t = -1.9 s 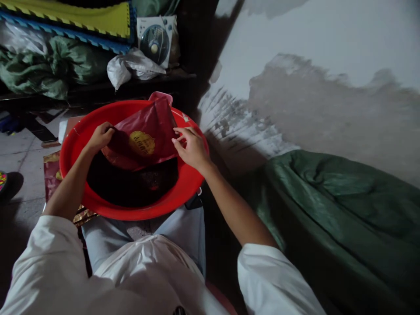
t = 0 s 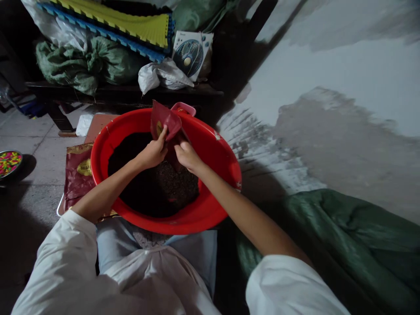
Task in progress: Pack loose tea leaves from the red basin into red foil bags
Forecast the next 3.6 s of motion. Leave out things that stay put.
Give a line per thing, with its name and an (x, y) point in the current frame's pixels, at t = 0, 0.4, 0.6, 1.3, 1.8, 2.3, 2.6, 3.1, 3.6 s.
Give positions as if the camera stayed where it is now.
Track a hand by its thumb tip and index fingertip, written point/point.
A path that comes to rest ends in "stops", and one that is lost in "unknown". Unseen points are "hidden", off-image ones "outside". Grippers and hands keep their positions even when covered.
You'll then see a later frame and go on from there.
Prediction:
red foil bag with gold label: (168, 131) (182, 139) (180, 136) (139, 103) (132, 99) (131, 103) (135, 97) (153, 110) (162, 158)
left hand: (167, 149)/(166, 125) (175, 157)/(189, 137) (167, 151)/(185, 127) (128, 130)/(133, 110) (118, 123)/(121, 102) (118, 125)/(122, 103) (123, 124)/(128, 103) (136, 131)/(146, 116) (163, 162)/(163, 162)
right hand: (171, 143)/(165, 131) (169, 153)/(177, 133) unknown

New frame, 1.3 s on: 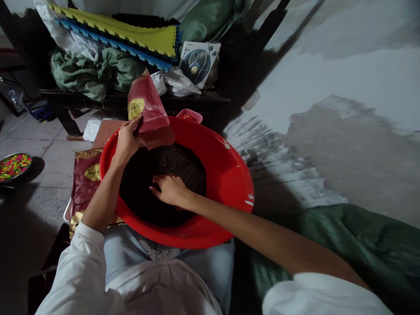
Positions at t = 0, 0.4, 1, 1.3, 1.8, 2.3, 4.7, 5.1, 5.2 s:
red foil bag with gold label: (148, 110) (142, 107) (141, 111) (145, 105) (162, 118) (171, 165) (180, 141) (180, 150) (181, 150)
left hand: (137, 137)/(142, 117) (127, 130)/(131, 110) (127, 132)/(132, 111) (132, 131)/(137, 111) (145, 138)/(155, 123) (171, 170)/(171, 169) (178, 128)/(179, 125) (185, 140)/(187, 136) (186, 141)/(187, 138)
right hand: (152, 185)/(154, 180) (170, 157)/(187, 150) (152, 152)/(169, 143) (146, 167)/(156, 152) (145, 202)/(142, 180) (169, 228)/(155, 207) unknown

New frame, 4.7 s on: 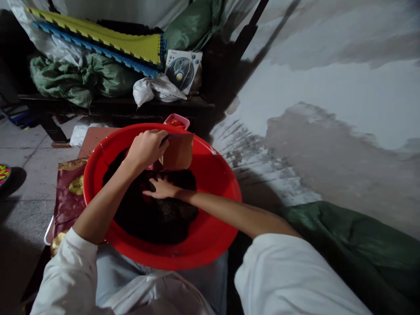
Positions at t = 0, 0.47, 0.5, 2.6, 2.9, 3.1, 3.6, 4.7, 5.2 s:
red foil bag with gold label: (168, 153) (168, 162) (169, 162) (173, 161) (174, 163) (174, 162) (173, 161) (165, 156) (164, 172)
handful of dark tea leaves: hidden (156, 218) (157, 218) hidden hidden (161, 223) (204, 171) hidden hidden
left hand: (164, 140)/(166, 137) (173, 152)/(174, 148) (173, 153)/(174, 149) (172, 149)/(180, 144) (173, 151)/(181, 147) (170, 149)/(180, 144) (168, 147)/(178, 143) (158, 133)/(166, 128) (170, 148)/(174, 147)

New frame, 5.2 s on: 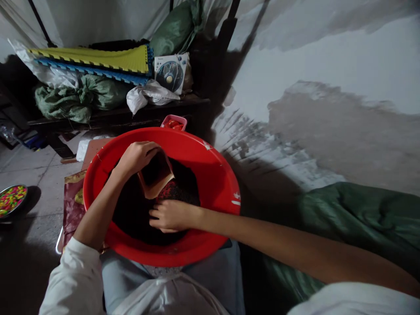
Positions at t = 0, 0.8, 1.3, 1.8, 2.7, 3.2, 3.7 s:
red foil bag with gold label: (155, 173) (173, 188) (169, 185) (168, 182) (163, 176) (166, 177) (169, 175)
handful of dark tea leaves: hidden (178, 220) (203, 154) (163, 145) hidden hidden hidden
left hand: (157, 150)/(162, 149) (172, 169)/(176, 168) (165, 157)/(167, 160) (157, 147)/(154, 158) (149, 145)/(148, 158) (143, 190)/(158, 172) (149, 194)/(167, 167)
right hand: (156, 227)/(150, 219) (186, 232)/(172, 219) (196, 165)/(194, 159) (156, 152)/(153, 143) (161, 154)/(144, 142) (161, 154)/(146, 137) unknown

